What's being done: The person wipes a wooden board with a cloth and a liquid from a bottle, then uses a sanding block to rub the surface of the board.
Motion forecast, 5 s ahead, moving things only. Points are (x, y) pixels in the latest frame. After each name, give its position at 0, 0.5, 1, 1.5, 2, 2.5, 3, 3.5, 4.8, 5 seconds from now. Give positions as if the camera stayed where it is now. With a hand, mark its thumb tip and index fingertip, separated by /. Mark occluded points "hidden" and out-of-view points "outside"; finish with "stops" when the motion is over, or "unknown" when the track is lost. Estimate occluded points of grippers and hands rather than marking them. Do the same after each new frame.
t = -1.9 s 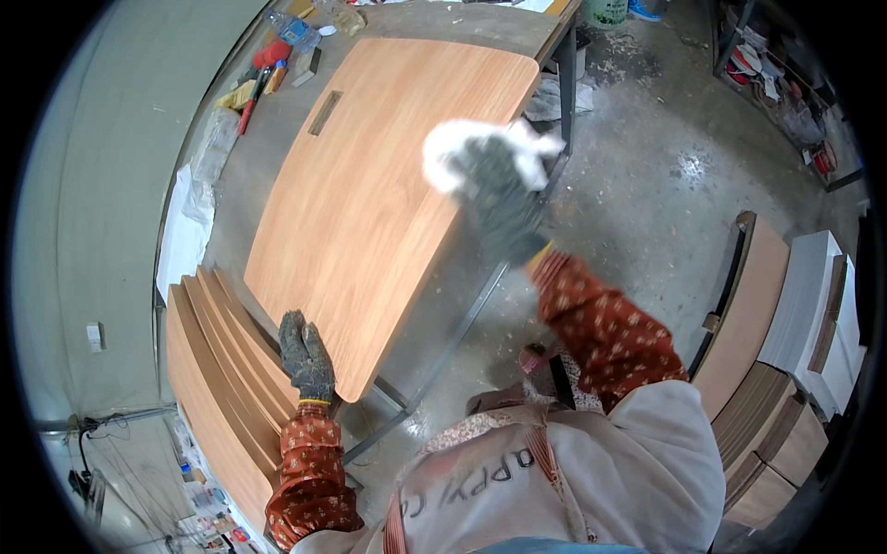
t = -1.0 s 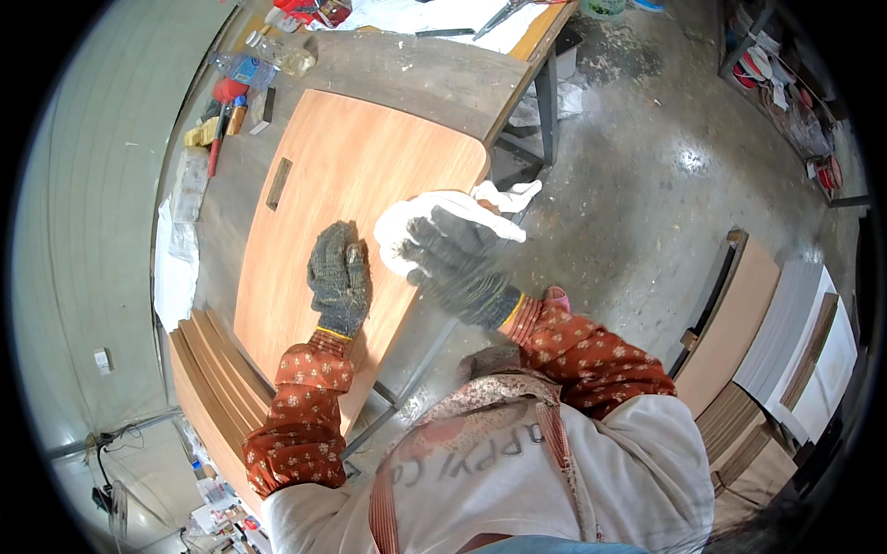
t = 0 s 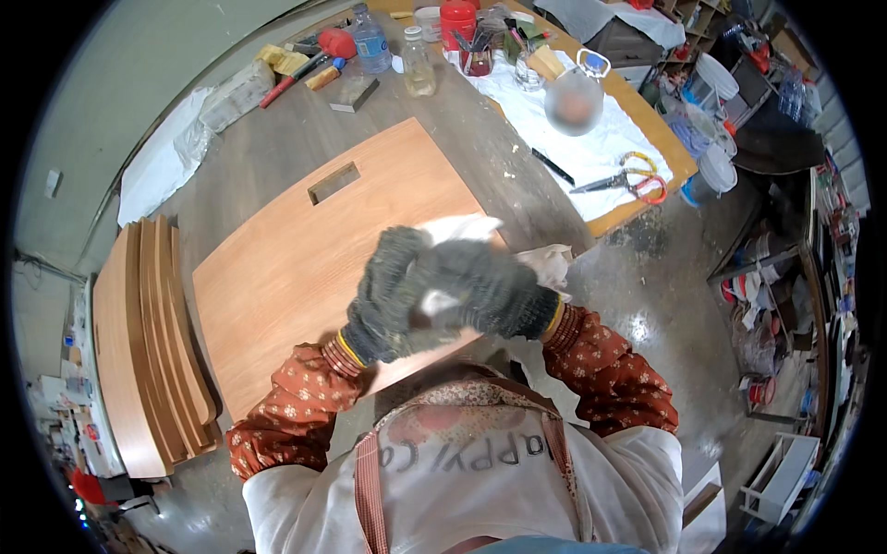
stained white cloth: (478, 256) (490, 226) (441, 257) (366, 375) (384, 356) (333, 402) (354, 338) (277, 380) (397, 332) (358, 356)
clear bottle of yellowish liquid with white cap: (417, 64) (417, 64) (417, 64) (403, 119) (396, 349) (339, 375) (335, 248) (344, 267) stops
left hand: (453, 321)/(435, 250) (465, 254)/(450, 220) (458, 262)/(422, 267) (360, 402)/(344, 361) (406, 362)/(373, 357) (372, 407)/(349, 405) (371, 353)/(345, 346) (295, 388)/(272, 383) (424, 357)/(394, 349) (387, 369)/(355, 370)
right hand: (435, 298)/(419, 272) (499, 150)/(487, 130) (428, 69)/(402, 82) (417, 150)/(384, 106) (409, 299)/(366, 333) (369, 353)/(327, 349) (353, 264)/(330, 213) (424, 245)/(396, 191) (429, 253)/(392, 229) (425, 251)/(390, 228)

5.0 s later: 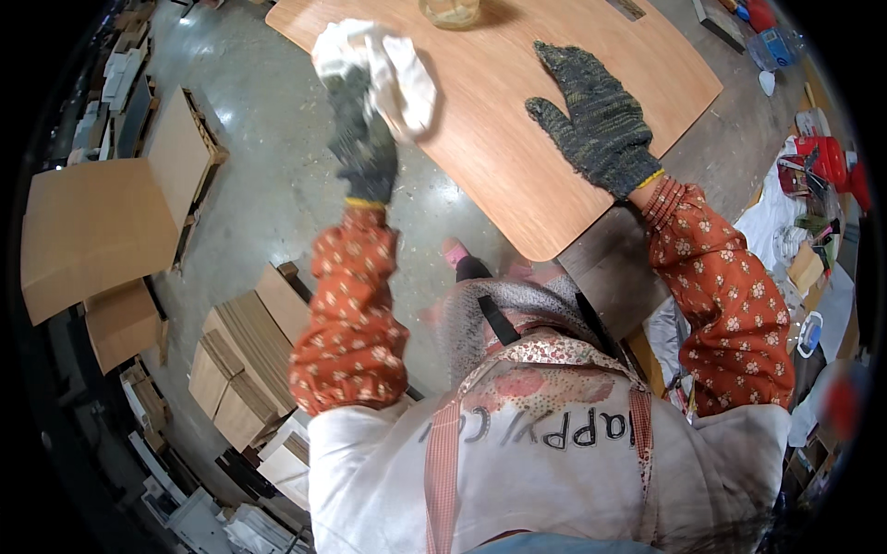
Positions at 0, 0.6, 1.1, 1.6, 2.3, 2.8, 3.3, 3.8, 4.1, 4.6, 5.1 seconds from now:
stained white cloth: (380, 72) (353, 58) (519, 203) (368, 250) (382, 210) (353, 236) (295, 212) (505, 85) outside outside (509, 101)
clear bottle of yellowish liquid with white cap: (452, 11) (452, 11) (452, 11) outside (488, 164) (369, 25) outside outside outside outside (545, 3)
left hand: (378, 108)/(362, 77) (347, 77)/(332, 55) (520, 238)/(502, 197) (391, 269)/(357, 246) (400, 244)/(363, 218) (374, 258)/(336, 242) (315, 229)/(287, 215) (506, 118)/(499, 94) (366, 20)/(350, 6) (369, 12)/outside (512, 145)/(489, 110)
right hand: (537, 99)/(547, 48) (538, 106)/(543, 52) (527, 101)/(558, 29) (425, 1)/outside (580, 163)/(505, 108) (434, 20)/outside (363, 2)/outside (540, 15)/outside (540, 21)/outside (561, 13)/outside (537, 22)/outside

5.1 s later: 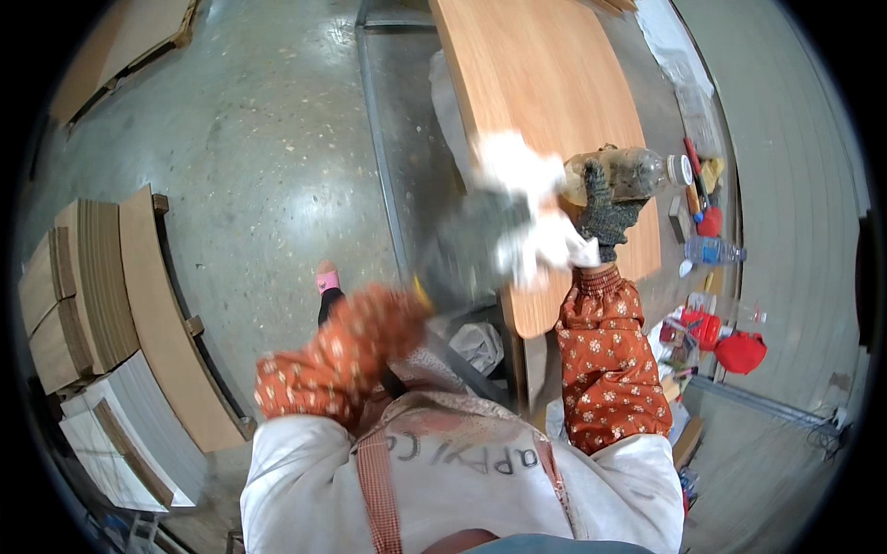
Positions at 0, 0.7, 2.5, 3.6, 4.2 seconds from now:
stained white cloth: (531, 208) (548, 272) (540, 191) (598, 288) (520, 318)
clear bottle of yellowish liquid with white cap: (624, 175) (652, 271) (602, 329) (683, 389) (685, 332)
left hand: (506, 240)/(511, 204) (524, 311)/(531, 272) (510, 238)/(532, 203) (560, 315)/(590, 308) (469, 336)/(501, 339)
right hand: (585, 163)/(634, 160) (593, 249)/(633, 238) (564, 330)/(601, 295) (630, 346)/(673, 347) (648, 289)/(679, 305)

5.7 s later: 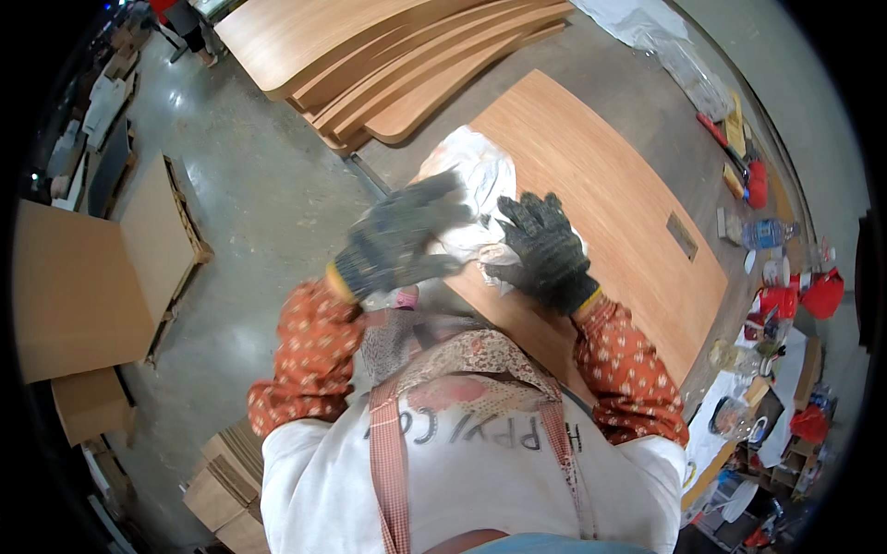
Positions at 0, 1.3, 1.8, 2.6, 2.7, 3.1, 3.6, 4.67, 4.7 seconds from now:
wooden board with rectangular slot: (596, 215) (575, 226) (548, 254) (558, 192) (554, 212) (552, 221) (564, 247) (547, 228) (547, 231)
stained white cloth: (471, 194) (535, 133) (550, 116) (455, 229) (484, 205) (584, 77) (630, 268) (672, 336) (677, 331)
left hand: (459, 268)/(466, 205) (439, 250)/(451, 253) (438, 249)/(457, 246) (423, 165)/(457, 162) (419, 183)/(451, 180) (405, 250)/(421, 245) (380, 229)/(385, 226) (416, 189)/(409, 190) (419, 194)/(413, 197)
right hand: (496, 264)/(498, 216) (465, 172)/(468, 156) (498, 151)/(494, 130) (448, 258)/(433, 230) (474, 211)/(465, 181) (571, 88)/(579, 101) (594, 304)/(621, 286) (649, 357)/(657, 349) (659, 350)/(665, 345)

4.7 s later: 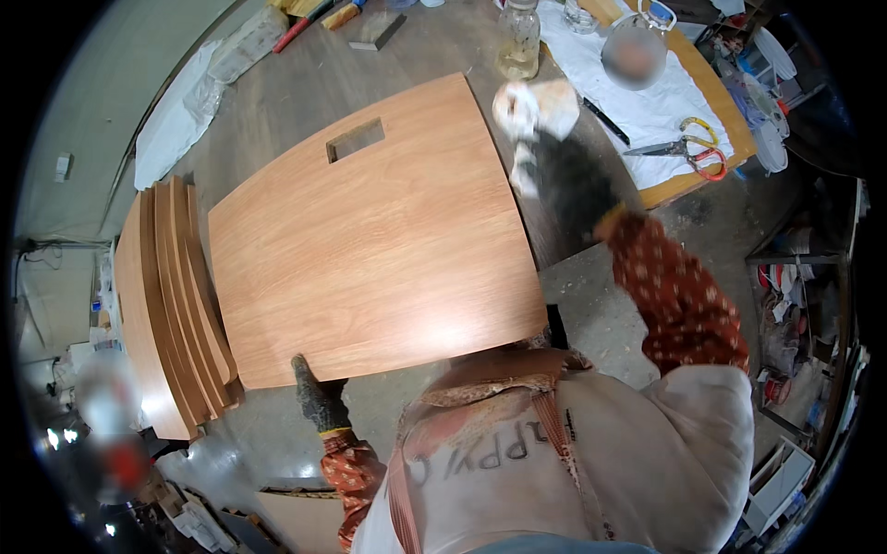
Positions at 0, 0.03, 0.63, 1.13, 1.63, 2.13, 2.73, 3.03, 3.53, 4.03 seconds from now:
wooden board with rectangular slot: (374, 235) (376, 237) (381, 244) (395, 270) (392, 273) (372, 252) (351, 260) (364, 281) (363, 308) (363, 308)
stained white cloth: (532, 118) (532, 106) (426, 86) (488, 114) (585, 93) (558, 153) (485, 161) (485, 161) (477, 109) (447, 273)
orange-yellow sanding block: hidden hidden hidden hidden hidden (612, 22) outside outside outside (538, 139)
left hand: (295, 359)/(305, 353) (298, 359)/(310, 353) (312, 362)/(345, 387) (319, 374)/(346, 386) (336, 368)/(346, 355) (317, 334)/(327, 322) (348, 415)/(338, 397) (358, 417)/(338, 418) (547, 183)/(474, 144) (418, 347)/(382, 338)
right hand: (529, 170)/(526, 154) (529, 150)/(530, 138) (426, 87)/(430, 78) (473, 104)/(469, 85) (573, 143)/(571, 118) (519, 218)/(514, 193) outside (568, 2)/outside (534, 2)/outside (560, 141)/(539, 116)

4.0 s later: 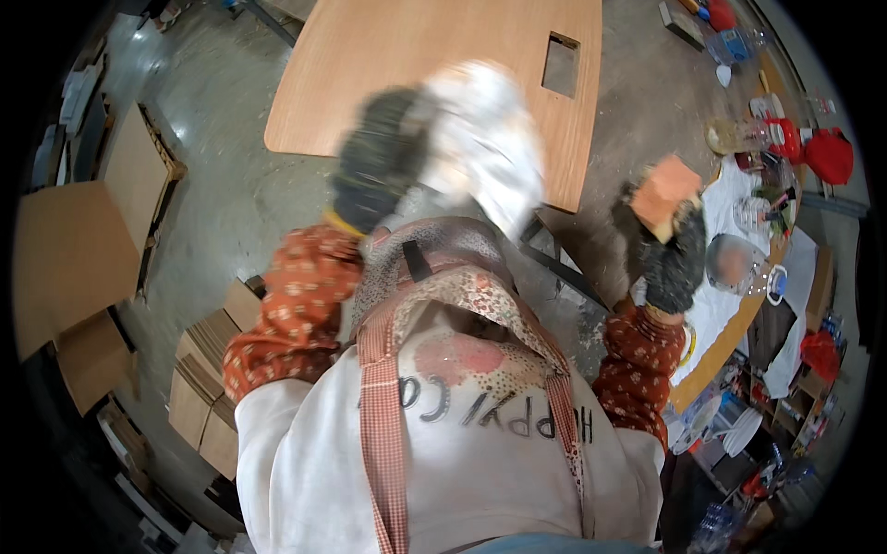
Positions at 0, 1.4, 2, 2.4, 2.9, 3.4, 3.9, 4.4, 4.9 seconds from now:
stained white cloth: (478, 143) (263, 140) (407, 41) (406, 41) (403, 43) (394, 42) (384, 36) (372, 33) (361, 33)
orange-yellow sanding block: (665, 194) (468, 233) (409, 241) (363, 189) (344, 178) (368, 170) (296, 175) (365, 172) (424, 175)
left hand: (414, 137)/(416, 95) (232, 146)/(228, 128) (380, 53)/(377, 18) (371, 56)/(368, 29) (371, 54)/(366, 32) (368, 57)/(366, 32) (361, 54)/(357, 30) (353, 50)/(347, 30) (348, 50)/(343, 27)
right hand: (661, 214)/(678, 192) (467, 254)/(494, 216) (436, 260)/(429, 232) (400, 212)/(404, 181) (382, 193)/(380, 168) (407, 198)/(407, 178) (320, 204)/(318, 182) (408, 197)/(407, 168) (441, 186)/(446, 164)

